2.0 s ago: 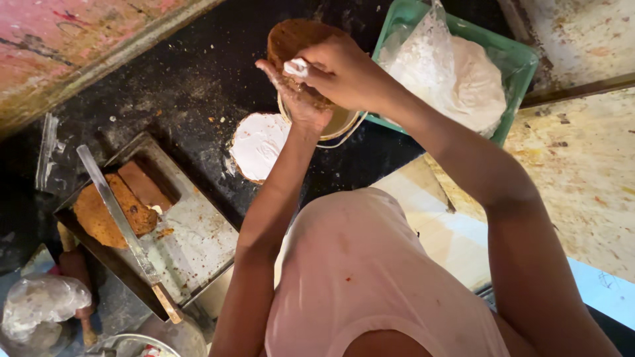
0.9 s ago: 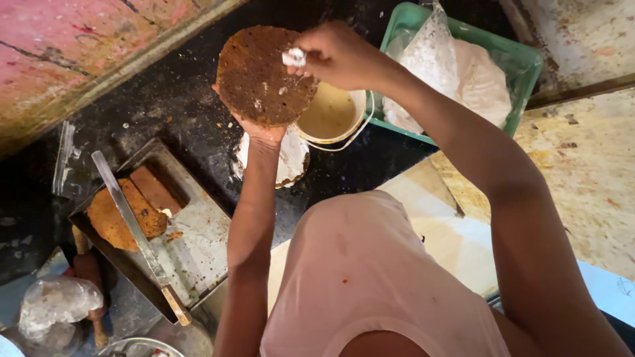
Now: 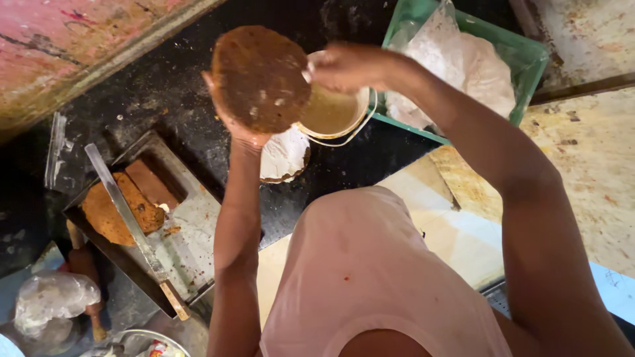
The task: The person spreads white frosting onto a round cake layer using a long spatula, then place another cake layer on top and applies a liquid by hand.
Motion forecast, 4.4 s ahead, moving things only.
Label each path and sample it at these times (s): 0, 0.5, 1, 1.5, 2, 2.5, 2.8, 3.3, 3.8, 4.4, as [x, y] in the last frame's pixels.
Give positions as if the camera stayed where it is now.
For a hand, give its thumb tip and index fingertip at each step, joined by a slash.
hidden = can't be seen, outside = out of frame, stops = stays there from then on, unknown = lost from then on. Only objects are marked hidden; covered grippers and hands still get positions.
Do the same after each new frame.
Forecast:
round brown cake layer: [261, 78] [328, 107] [322, 98] [253, 84] [332, 106] [329, 91] [316, 90] [272, 84] [335, 108] [316, 76]
left hand: [206, 80]/[245, 55] [286, 75]/[318, 64] [268, 80]/[308, 68] [197, 81]/[234, 52] [282, 76]/[296, 80] [274, 71]/[309, 52] [258, 71]/[291, 45] [207, 81]/[234, 44] [265, 79]/[283, 83] [257, 62]/[292, 33]
right hand: [314, 78]/[321, 88] [271, 66]/[274, 77] [305, 21]/[305, 23] [320, 117]/[328, 118] [277, 68]/[279, 82] [298, 35]/[306, 43] [305, 37]/[302, 39] [332, 92]/[337, 97] [273, 54]/[285, 70] [332, 46]/[328, 48]

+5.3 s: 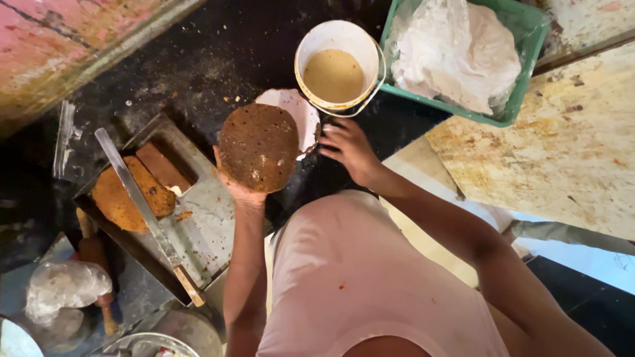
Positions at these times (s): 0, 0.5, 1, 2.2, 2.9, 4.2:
round brown cake layer: [258, 147] [239, 145] [203, 140] [181, 101] stops
small broken piece of brown cake: hidden hidden [259, 162] [249, 157] [246, 141] [273, 121]
left hand: [213, 155]/[230, 130] [198, 143]/[211, 113] [160, 149]/[167, 110] [237, 138]/[228, 129] [236, 129]/[235, 123] [252, 88]/[278, 80]
right hand: [325, 132]/[330, 115] [349, 91]/[376, 77] [272, 145]/[260, 118] [271, 180]/[269, 172] [240, 161]/[245, 151] [284, 148]/[291, 130]

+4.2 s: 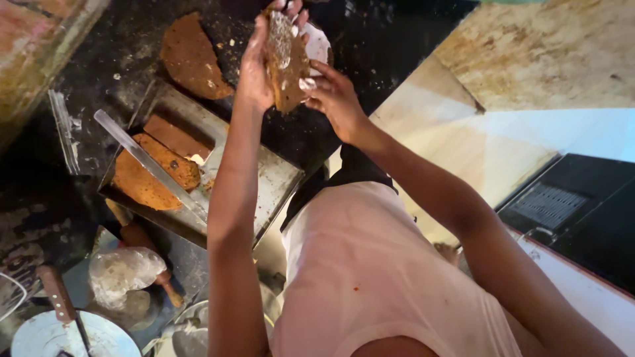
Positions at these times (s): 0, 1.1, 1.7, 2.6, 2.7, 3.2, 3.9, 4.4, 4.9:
round brown cake layer: [192, 57] [205, 54] [183, 57] [243, 43] [241, 37] [249, 28] [264, 34] [272, 51] [281, 47]
small broken piece of brown cake: [286, 61] [317, 54] [317, 54] [317, 54] [317, 54] [279, 18] [289, 25] [303, 56] [311, 51]
left hand: [258, 23]/[284, 3] [198, 36]/[169, 3] [184, 60]/[179, 36] [236, 20]/outside [215, 6]/outside [214, 17]/[216, 5] [207, 21]/[228, 4] [214, 23]/[245, 15] [229, 8]/[256, 4]
right hand: [308, 90]/[310, 66] [236, 92]/[246, 67] [199, 89]/[213, 42] [253, 59]/[270, 16] [275, 47]/[277, 15] [279, 11]/outside [300, 4]/outside [279, 10]/outside outside

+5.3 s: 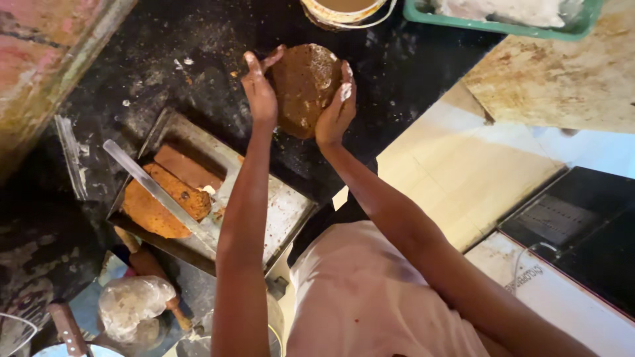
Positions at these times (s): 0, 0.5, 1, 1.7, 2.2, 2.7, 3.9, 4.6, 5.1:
round brown cake layer: [298, 89] [299, 78] [286, 110] stops
small broken piece of brown cake: [327, 77] [330, 68] [316, 91] stops
white plastic syrup bucket: [345, 11] [345, 11] [345, 11] [375, 12] [362, 2] [286, 42] stops
left hand: [249, 57]/[281, 53] [261, 119]/[264, 85] [291, 75]/[269, 60] [321, 13]/outside outside [238, 118]/[211, 99] [234, 186]/[222, 145] [226, 160]/[232, 121] [236, 144]/[226, 117]
right hand: [343, 85]/[342, 64] [322, 93]/[339, 72] [350, 11]/[350, 9] [344, 36]/[347, 33] [326, 23]/[326, 27] [279, 36]/[298, 44] [208, 140]/[228, 148] [266, 143]/[266, 143] [297, 144]/[282, 130]

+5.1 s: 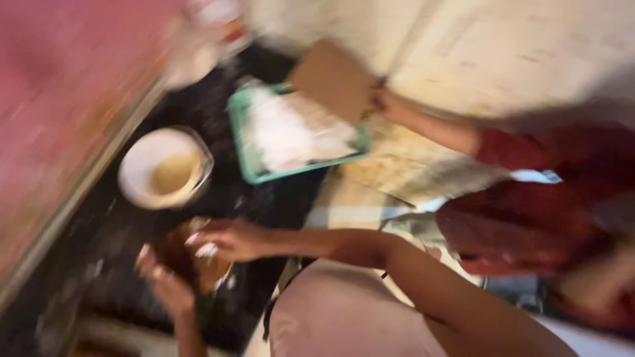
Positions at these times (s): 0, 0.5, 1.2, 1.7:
left hand: [157, 271]/[149, 251] [160, 224]/[170, 213] [150, 212]/[178, 192] [144, 210]/[176, 186]
right hand: [212, 254]/[194, 245] [221, 227]/[213, 208] [230, 197]/[222, 183] [224, 146]/[213, 137]

